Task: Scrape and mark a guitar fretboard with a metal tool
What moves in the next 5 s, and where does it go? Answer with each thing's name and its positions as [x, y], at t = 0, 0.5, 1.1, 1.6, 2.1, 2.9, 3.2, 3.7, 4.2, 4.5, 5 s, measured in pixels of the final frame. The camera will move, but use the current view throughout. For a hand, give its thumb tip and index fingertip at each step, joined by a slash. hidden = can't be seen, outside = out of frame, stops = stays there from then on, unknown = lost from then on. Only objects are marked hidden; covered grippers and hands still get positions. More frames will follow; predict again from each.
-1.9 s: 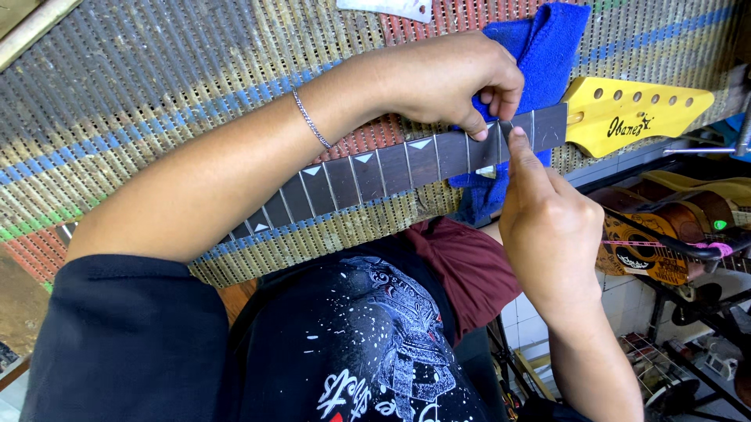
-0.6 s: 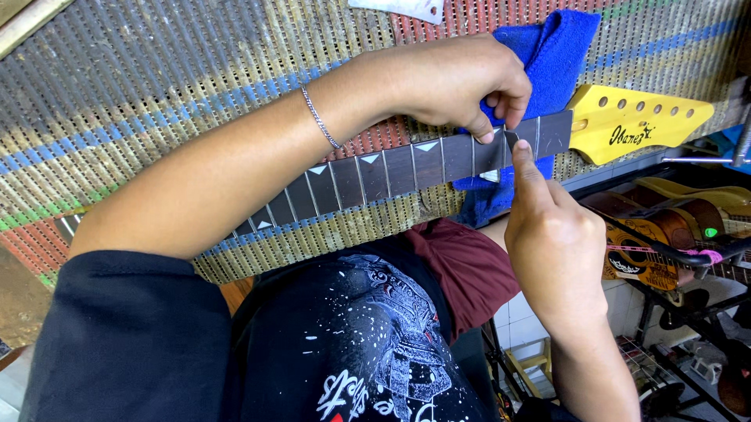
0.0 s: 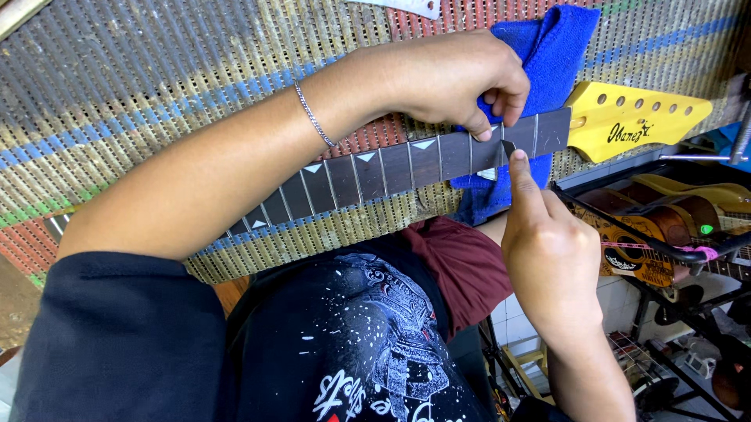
thin metal utility blade: [509, 149] [508, 168] [522, 182] [516, 139] [511, 135] [511, 135] [511, 136] [512, 140] [511, 152] [509, 163] [506, 169]
left hand: [478, 135]/[504, 123] [480, 134]/[503, 122] [481, 135]/[506, 121] [481, 135]/[505, 120] [478, 132]/[503, 119] [481, 138]/[509, 123] [482, 137]/[512, 122] [482, 142]/[516, 133] [480, 133]/[509, 150] [469, 125]/[503, 160] [466, 122]/[504, 168]
right hand: [527, 193]/[520, 155] [530, 214]/[516, 173] [528, 214]/[534, 183] [527, 173]/[528, 143] [524, 168]/[522, 141] [530, 173]/[524, 138] [529, 172]/[522, 139] [531, 175]/[524, 142] [530, 190]/[521, 158] [531, 204]/[520, 165] [536, 214]/[517, 170]

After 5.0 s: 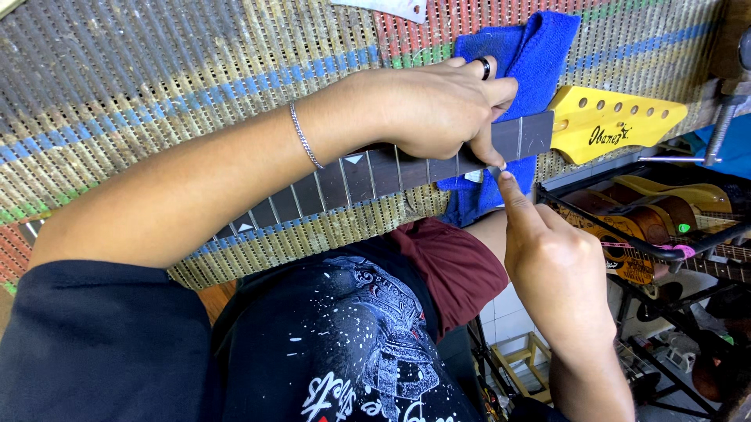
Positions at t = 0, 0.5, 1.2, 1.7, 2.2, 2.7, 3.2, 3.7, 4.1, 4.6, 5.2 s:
thin metal utility blade: [495, 172] [530, 153] [511, 137] [504, 130] stops
left hand: [456, 126]/[493, 171] [502, 109]/[528, 105] [507, 116]/[517, 101] [512, 97]/[504, 100] [506, 94]/[499, 97] [503, 96]/[498, 100] [504, 94]/[502, 99] [516, 92]/[506, 98] [515, 92]/[507, 99] [504, 101]/[495, 97] [511, 94]/[500, 96]
right hand: [525, 216]/[506, 173] [527, 181]/[551, 154] [510, 161]/[516, 149] [503, 156]/[512, 148] [503, 155]/[511, 146] [502, 155]/[509, 145] [502, 155]/[511, 145] [499, 157]/[511, 147] [500, 157]/[512, 147] [504, 156]/[512, 146] [510, 154]/[517, 145]

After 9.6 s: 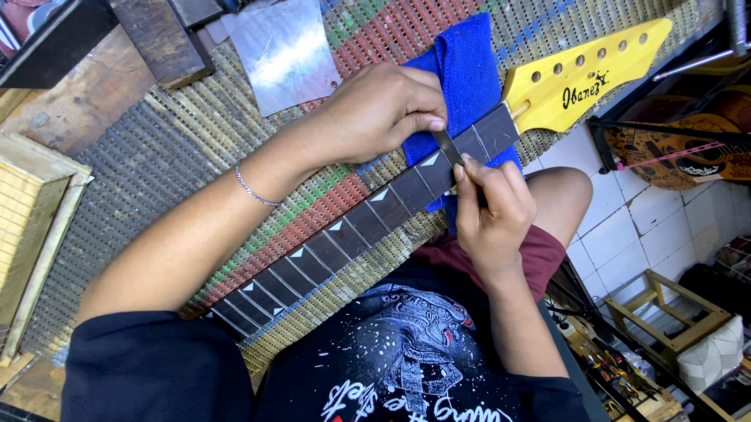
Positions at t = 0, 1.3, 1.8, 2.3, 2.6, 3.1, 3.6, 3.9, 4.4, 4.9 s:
thin metal utility blade: [449, 149] [454, 145] [450, 147] [447, 146] [453, 144] [450, 149] [449, 148] [456, 151] [484, 142] [471, 146]
left hand: [442, 125]/[434, 131] [450, 114]/[442, 122] [448, 120]/[439, 128] [444, 118]/[428, 127] [447, 114]/[437, 122] [443, 122]/[437, 129] [444, 120]/[430, 129] [449, 123]/[438, 130] [468, 183]/[470, 148] [465, 164]/[460, 162]
right hand: [461, 170]/[464, 167] [471, 163]/[470, 156] [459, 169]/[468, 161] [460, 165]/[461, 163] [471, 164]/[471, 155] [458, 169]/[466, 161] [462, 166]/[463, 166] [476, 167]/[471, 164] [496, 174]/[495, 163] [470, 179]/[486, 163]

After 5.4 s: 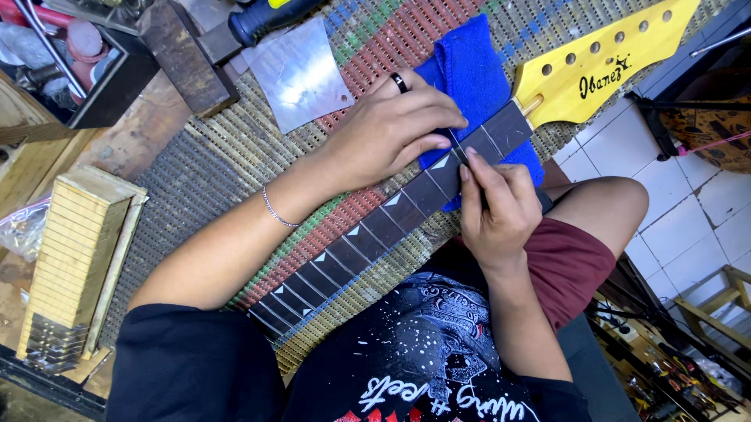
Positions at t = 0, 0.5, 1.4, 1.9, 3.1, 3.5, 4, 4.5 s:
thin metal utility blade: [459, 149] [453, 161] [453, 167] stops
left hand: [451, 143]/[462, 123] [444, 150]/[444, 142] [447, 155]/[453, 115] [438, 146]/[429, 143] [436, 149]/[439, 156] [433, 146]/[437, 154] [440, 138]/[430, 160] [441, 135]/[433, 155]
right hand: [468, 167]/[472, 152] [463, 175]/[466, 172] [470, 193]/[488, 174] [473, 195]/[495, 196] [475, 188]/[492, 191] [480, 183]/[497, 197] stops

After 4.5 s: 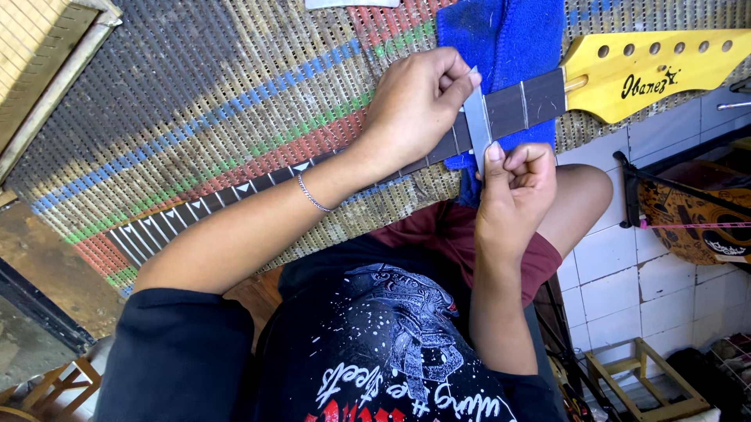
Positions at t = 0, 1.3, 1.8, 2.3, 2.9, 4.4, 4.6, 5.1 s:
thin metal utility blade: [478, 121] [477, 123] [480, 122] [479, 120] [478, 120] [513, 125] [532, 118] [495, 114]
left hand: [478, 76]/[460, 96] [479, 68]/[459, 89] [481, 67]/[466, 86] [482, 67]/[463, 83] [478, 66]/[458, 85] [489, 88]/[490, 88] [465, 96]/[476, 100] [474, 80]/[475, 90]
right hand: [495, 145]/[511, 168] [499, 142]/[512, 168] [503, 144]/[513, 169] [502, 143]/[508, 170] [503, 143]/[511, 169] [517, 140]/[523, 125] [540, 146]/[548, 120] [516, 151]/[508, 110]

